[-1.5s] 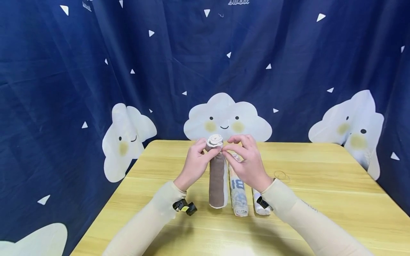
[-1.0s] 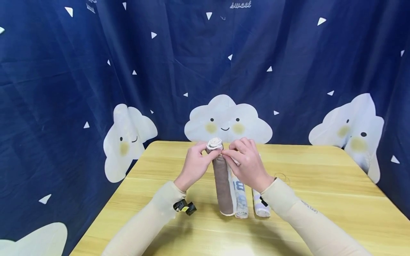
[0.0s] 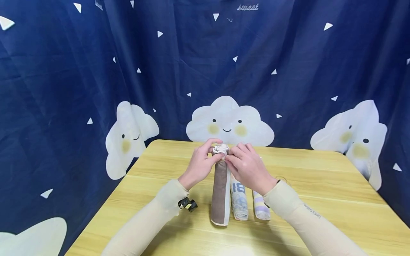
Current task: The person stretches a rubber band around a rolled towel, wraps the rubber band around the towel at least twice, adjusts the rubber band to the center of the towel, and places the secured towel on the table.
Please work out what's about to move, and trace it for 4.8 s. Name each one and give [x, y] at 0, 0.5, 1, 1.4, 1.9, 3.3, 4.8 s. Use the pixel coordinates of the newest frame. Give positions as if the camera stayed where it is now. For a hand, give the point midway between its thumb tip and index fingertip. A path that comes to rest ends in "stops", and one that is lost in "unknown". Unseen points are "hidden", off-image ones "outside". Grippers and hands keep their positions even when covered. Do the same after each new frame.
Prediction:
brown rolled towel: [221, 187] [220, 187] [223, 187] [221, 184] [221, 175] [227, 186] [224, 179]
thin rubber band: [224, 157] [225, 155] [225, 156] [224, 155] [224, 151] [234, 154] [231, 150]
left hand: [222, 148] [223, 147] [223, 146] [224, 146] [223, 157] [230, 159] [226, 154]
right hand: [225, 160] [228, 158] [224, 152] [224, 155] [226, 147] [230, 149] [230, 147]

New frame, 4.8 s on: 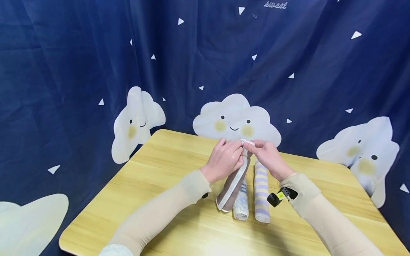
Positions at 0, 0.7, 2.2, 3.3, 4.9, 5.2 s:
brown rolled towel: [234, 179] [239, 176] [234, 181] [236, 187] [237, 183] [241, 189]
thin rubber band: [245, 151] [247, 153] [246, 159] [248, 164] stops
left hand: [239, 154] [237, 164] [237, 167] [243, 163] [240, 159] unknown

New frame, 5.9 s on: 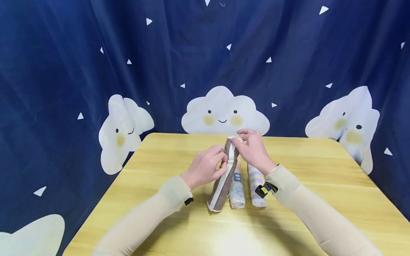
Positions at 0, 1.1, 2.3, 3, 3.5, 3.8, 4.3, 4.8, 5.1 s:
brown rolled towel: [225, 177] [222, 173] [223, 168] [223, 169] [225, 168] [225, 170] [222, 169] [225, 170] [227, 169]
thin rubber band: [230, 159] [224, 155] [223, 152] [223, 149] [225, 151] [225, 157] [225, 152] [228, 152] [230, 151]
left hand: [223, 161] [224, 155] [217, 151] [218, 150] [218, 159] [218, 169] [220, 150] [222, 151] [225, 151]
right hand: [235, 145] [231, 142] [218, 141] [218, 138] [223, 134] [224, 136] [222, 137] [223, 138] [225, 138]

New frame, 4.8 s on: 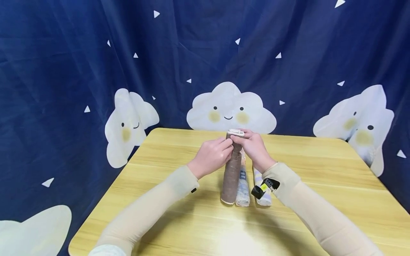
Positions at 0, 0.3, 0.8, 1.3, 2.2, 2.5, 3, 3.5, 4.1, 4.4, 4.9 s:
brown rolled towel: [232, 168] [233, 167] [233, 168] [235, 166] [236, 161] [237, 161] [238, 158] [233, 148] [234, 159] [233, 157] [233, 143]
left hand: [229, 149] [232, 148] [232, 148] [230, 158] [231, 154] [233, 155] [231, 153] [228, 154] [231, 152] [232, 149] [227, 148]

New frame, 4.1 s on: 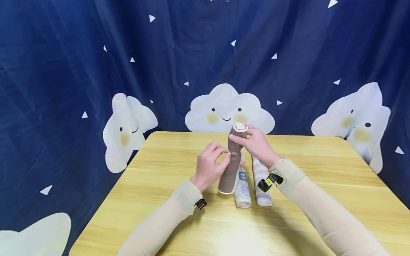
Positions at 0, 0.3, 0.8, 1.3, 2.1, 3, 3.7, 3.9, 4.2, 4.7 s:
brown rolled towel: [233, 161] [231, 158] [230, 145] [231, 160] [236, 161] [234, 151] [229, 163] [232, 163] [233, 164] [232, 167]
thin rubber band: [233, 153] [232, 151] [229, 149] [235, 147] [238, 152] [233, 151] [232, 152] [234, 153] [233, 160] [233, 162]
left hand: [229, 153] [230, 150] [225, 149] [227, 147] [234, 153] [230, 150] [226, 155] [227, 157] [226, 167] [229, 156]
right hand: [230, 135] [228, 134] [227, 133] [233, 126] [233, 136] [228, 135] [231, 133] [235, 131] [236, 133] [232, 135]

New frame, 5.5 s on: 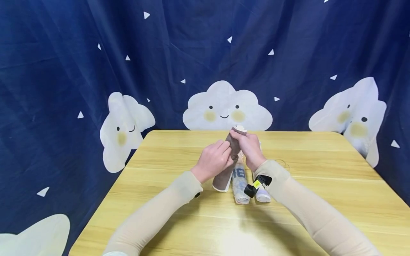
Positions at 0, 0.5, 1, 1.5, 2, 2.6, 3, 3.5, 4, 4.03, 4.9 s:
brown rolled towel: [232, 161] [233, 165] [220, 168] [221, 154] [222, 159] [223, 159] [221, 157] [216, 151] [218, 152] [218, 152] [218, 158]
thin rubber band: [234, 156] [233, 162] [223, 162] [221, 153] [225, 147] [225, 146] [223, 145] [220, 143] [222, 142] [222, 142] [222, 148]
left hand: [228, 153] [226, 171] [226, 150] [221, 137] [220, 135] [222, 134] [216, 125] [223, 128] [223, 125] [223, 125] [221, 130]
right hand: [229, 133] [234, 133] [223, 133] [229, 145] [227, 146] [226, 146] [223, 146] [221, 143] [222, 141] [221, 141] [226, 149]

